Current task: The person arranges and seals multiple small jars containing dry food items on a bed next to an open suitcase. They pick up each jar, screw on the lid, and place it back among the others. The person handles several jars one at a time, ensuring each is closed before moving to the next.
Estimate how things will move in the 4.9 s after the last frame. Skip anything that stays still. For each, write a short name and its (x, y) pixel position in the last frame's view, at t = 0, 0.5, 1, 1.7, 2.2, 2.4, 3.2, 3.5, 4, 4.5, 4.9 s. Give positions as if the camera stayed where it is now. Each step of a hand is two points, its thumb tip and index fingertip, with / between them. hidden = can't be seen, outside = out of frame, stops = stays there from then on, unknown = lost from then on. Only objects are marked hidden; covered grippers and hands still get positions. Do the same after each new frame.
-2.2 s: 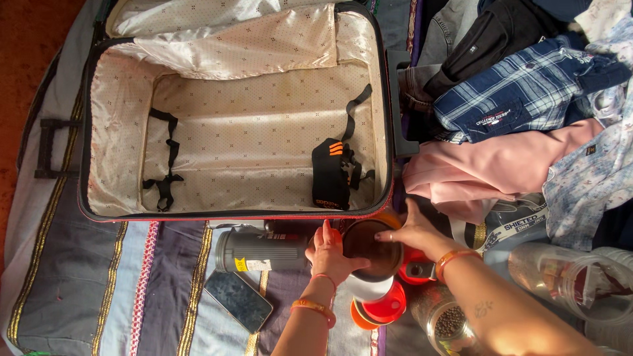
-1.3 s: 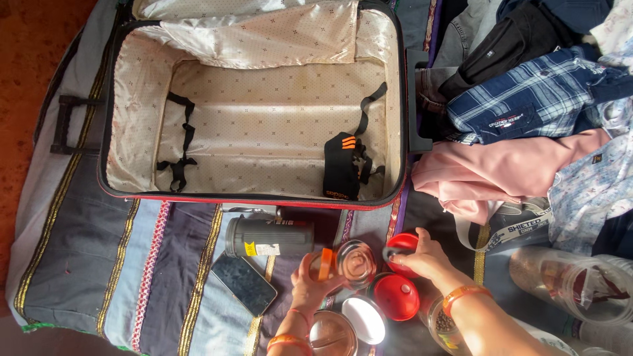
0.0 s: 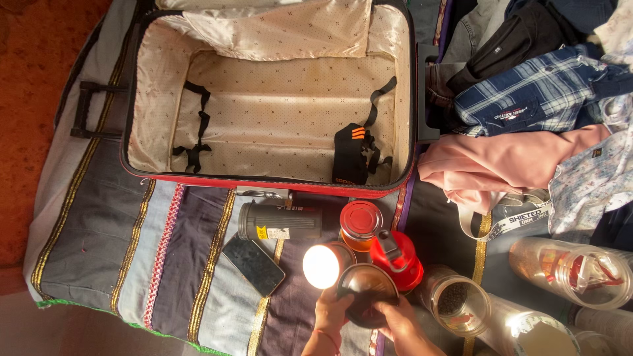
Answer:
dark grey shaker bottle: (280, 222) (280, 222) (280, 222) (280, 222) (280, 222) (280, 222) (286, 227) (331, 252) outside outside outside
dark brown round lid: (368, 295) (359, 271) (357, 291) stops
black smartphone: (253, 264) (253, 264) (253, 264) (253, 264) (244, 277) (252, 277) hidden hidden hidden hidden hidden
left hand: (351, 297)/(346, 287) (341, 300)/(332, 282) outside/(340, 331) outside (238, 297)/(239, 301) (238, 269)/(219, 244) (270, 240)/(268, 233) (318, 306)/(322, 287) unknown
right hand: (374, 298)/(372, 291) (392, 307)/(402, 288) (428, 352)/(440, 317) outside outside outside outside outside unknown

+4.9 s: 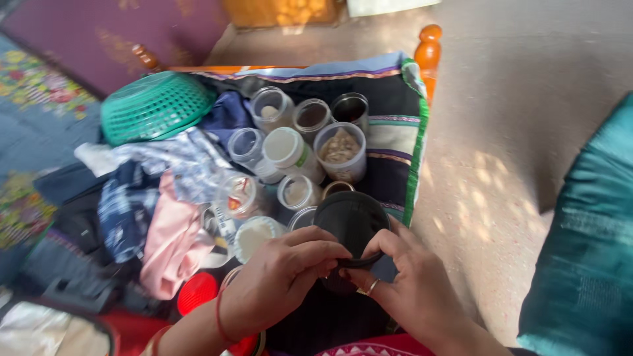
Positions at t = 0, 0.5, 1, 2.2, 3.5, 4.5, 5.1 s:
dark grey shaker bottle: (351, 231) (303, 337) (284, 354) outside outside stops
dark brown round lid: outside outside outside outside outside (172, 350) (172, 350)
orange lid with printed label: outside outside outside outside outside outside (225, 336)
white plastic lid: hidden hidden hidden hidden outside (187, 347) (194, 350)
left hand: (330, 265)/(346, 255) outside outside outside (210, 332)/(211, 315) outside/(198, 355) outside
right hand: (350, 276)/(367, 258) outside/(337, 346) outside outside outside/(265, 342) outside/(225, 355) outside

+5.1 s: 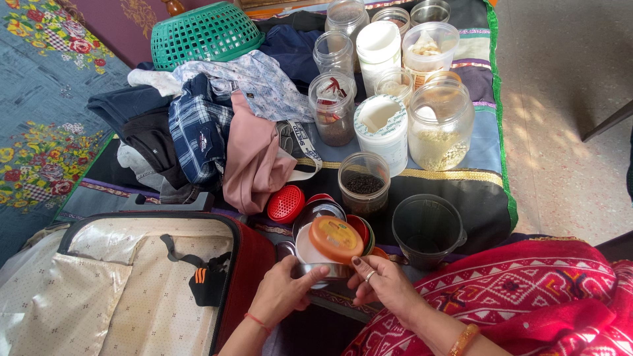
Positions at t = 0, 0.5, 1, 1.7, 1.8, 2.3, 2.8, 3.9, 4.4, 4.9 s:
dark grey shaker bottle: (427, 230) (427, 230) (427, 230) hidden hidden hidden (435, 243) (439, 240) hidden hidden
red shaker lid with black flip cap: (286, 205) (290, 193) (283, 173) (449, 200) (447, 202) (441, 206) (423, 205) (433, 211) (439, 199) (437, 204)
orange lid with printed label: (335, 238) (277, 198) stops
white plastic lid: (310, 246) (293, 235) (274, 223) stops
round steel lid: (321, 272) (294, 254) stops
left hand: (323, 269)/(304, 277) (310, 202)/(284, 191) (294, 176)/(269, 159) (452, 227)/(421, 167) (473, 254)/(431, 165) (455, 251)/(427, 167) (437, 241)/(407, 169) (444, 245)/(414, 172) (461, 233)/(412, 169) (452, 239)/(412, 173)
right hand: (357, 259)/(350, 269) (350, 277)/(348, 268) (361, 264)/(358, 240) (431, 230)/(483, 168) (435, 232)/(481, 168) (426, 245)/(472, 169) (412, 266)/(447, 190) (415, 246)/(450, 192) (418, 229)/(461, 191) (417, 243)/(457, 199)

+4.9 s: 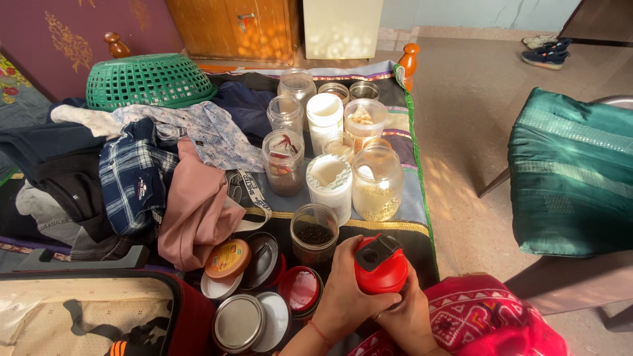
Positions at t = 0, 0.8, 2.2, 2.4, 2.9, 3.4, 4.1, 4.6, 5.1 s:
dark grey shaker bottle: hidden hidden (371, 302) (375, 301) (386, 301) hidden hidden hidden (384, 300)
left hand: (396, 299)/(358, 236) (387, 301)/(347, 235) (385, 301)/(358, 234) (400, 302)/(345, 240) (378, 301)/(358, 236) (394, 305)/(354, 242) (394, 304)/(360, 242) (394, 297)/(343, 237) (384, 304)/(343, 234)

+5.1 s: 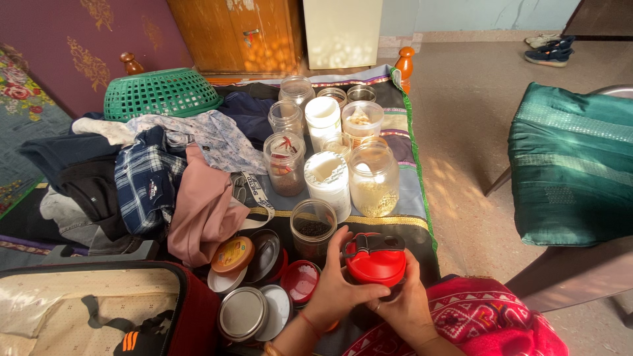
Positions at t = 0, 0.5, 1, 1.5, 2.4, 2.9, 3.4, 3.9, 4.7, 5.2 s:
left hand: (385, 293)/(346, 228) (377, 291)/(360, 232) (398, 290)/(349, 232) (399, 290)/(345, 236) (394, 289)/(358, 235) (396, 291)/(352, 234) (378, 295)/(363, 235) (391, 292)/(363, 236) (390, 292)/(365, 241) (387, 304)/(354, 239)
right hand: (363, 295)/(400, 247) (364, 299)/(396, 249) (366, 294)/(392, 244) (362, 285)/(389, 243) (362, 297)/(392, 245) (361, 294)/(392, 245) (363, 301)/(389, 243) (364, 299)/(388, 247) (361, 298)/(378, 253) (359, 303)/(389, 242)

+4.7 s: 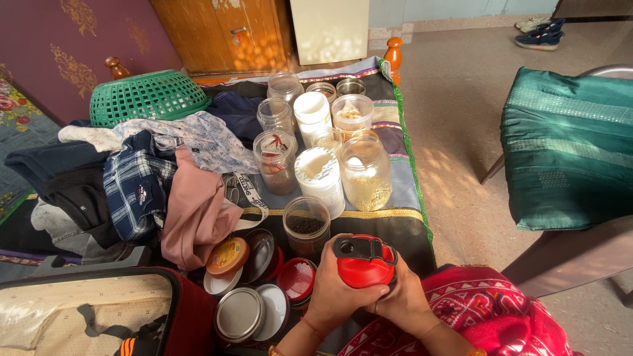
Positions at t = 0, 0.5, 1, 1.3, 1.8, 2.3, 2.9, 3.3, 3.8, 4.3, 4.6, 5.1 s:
red shaker lid with black flip cap: (365, 261) (364, 265) (365, 274) (367, 275) (367, 274) (367, 269) (314, 215) (248, 169) (254, 175) (269, 175) (278, 172) (278, 172)
clear jar of black peppercorns: (307, 224) (307, 224) (307, 224) (307, 224) (307, 224) (307, 224) (307, 224) (307, 224) (307, 224) (307, 224) (304, 230) (320, 239)
left hand: (384, 289)/(358, 238) (381, 300)/(348, 237) (380, 313)/(348, 245) (385, 313)/(347, 244) (383, 307)/(353, 247) (383, 304)/(346, 241) (340, 255)/(292, 184) (277, 201)/(213, 144) (273, 195)/(230, 160) (281, 197)/(241, 166) (288, 225)/(270, 212) (305, 242)/(302, 235)
right hand: (357, 296)/(373, 249) (356, 301)/(383, 238) (355, 308)/(380, 249) (357, 307)/(375, 253) (361, 306)/(379, 246) (357, 297)/(373, 248) (321, 257)/(344, 190) (273, 206)/(273, 147) (269, 209)/(273, 165) (280, 232)/(284, 190) (312, 252)/(317, 216) (332, 264)/(334, 256)

